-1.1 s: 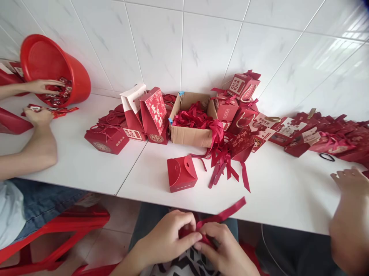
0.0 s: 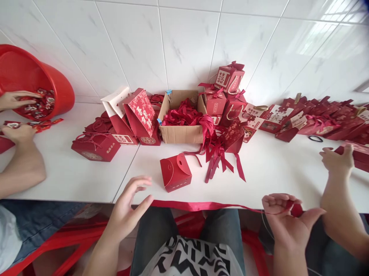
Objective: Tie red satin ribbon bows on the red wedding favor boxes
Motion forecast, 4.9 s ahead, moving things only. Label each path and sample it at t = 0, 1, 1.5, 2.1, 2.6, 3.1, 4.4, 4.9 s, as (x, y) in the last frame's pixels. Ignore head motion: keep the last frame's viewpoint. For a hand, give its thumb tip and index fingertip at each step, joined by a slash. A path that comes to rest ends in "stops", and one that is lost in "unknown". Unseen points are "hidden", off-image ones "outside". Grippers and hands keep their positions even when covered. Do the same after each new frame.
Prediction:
small red favor box with rounded flaps: (176, 172) (196, 194) (198, 194) (197, 195) (197, 195) (198, 196) (198, 198) (192, 196)
red satin ribbon: (208, 205) (220, 203) (221, 207) (216, 200) (213, 199) (215, 195) (223, 190) (205, 189)
left hand: (152, 195)/(152, 189) (192, 194)/(201, 184) (192, 194)/(201, 185) (190, 195)/(202, 189) (194, 191)/(201, 191) (194, 191)/(203, 190) (187, 193)/(187, 185) (175, 189)/(176, 181)
right hand: (328, 176)/(321, 189) (227, 207)/(225, 205) (228, 210)/(226, 209) (223, 202)/(222, 204) (221, 201)/(220, 204) (208, 194)/(214, 193) (243, 172)/(236, 178) (197, 187)/(196, 193)

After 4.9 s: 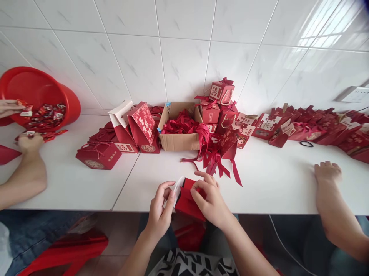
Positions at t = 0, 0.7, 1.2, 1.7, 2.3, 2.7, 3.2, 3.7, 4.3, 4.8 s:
red satin ribbon: (200, 191) (185, 192) (185, 191) (192, 195) (181, 194) (185, 194) (185, 193) (191, 195) (190, 191) (189, 193)
left hand: (173, 193)/(175, 186) (182, 184)/(180, 190) (184, 188)/(180, 194) (172, 190)/(168, 195) (158, 192)/(156, 197) (150, 191)/(147, 194) (135, 191)/(132, 194) (167, 205)/(176, 209) (155, 184)/(155, 181) (150, 182)/(150, 186)
right hand: (194, 190)/(194, 195) (192, 189)/(191, 194) (193, 188)/(192, 192) (217, 194)/(215, 186) (211, 201)/(212, 211) (225, 198)/(218, 197) (234, 196)/(224, 191) (215, 213)/(210, 213) (226, 190)/(226, 192) (234, 187)/(235, 189)

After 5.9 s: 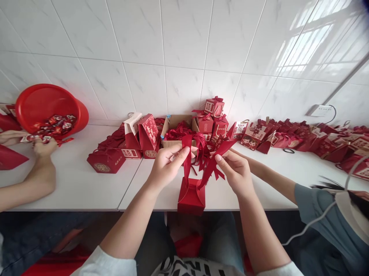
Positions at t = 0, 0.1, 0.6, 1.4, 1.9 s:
red satin ribbon: (197, 172) (197, 172) (199, 163) (205, 176) (201, 177)
left hand: (191, 148)/(198, 148) (190, 149)/(197, 149) (200, 158)/(193, 142) (201, 174)/(200, 169) (195, 166)/(195, 179)
right hand: (217, 157)/(213, 162) (215, 158)/(211, 162) (206, 159)/(201, 159) (205, 167)/(201, 170) (209, 173)/(202, 173)

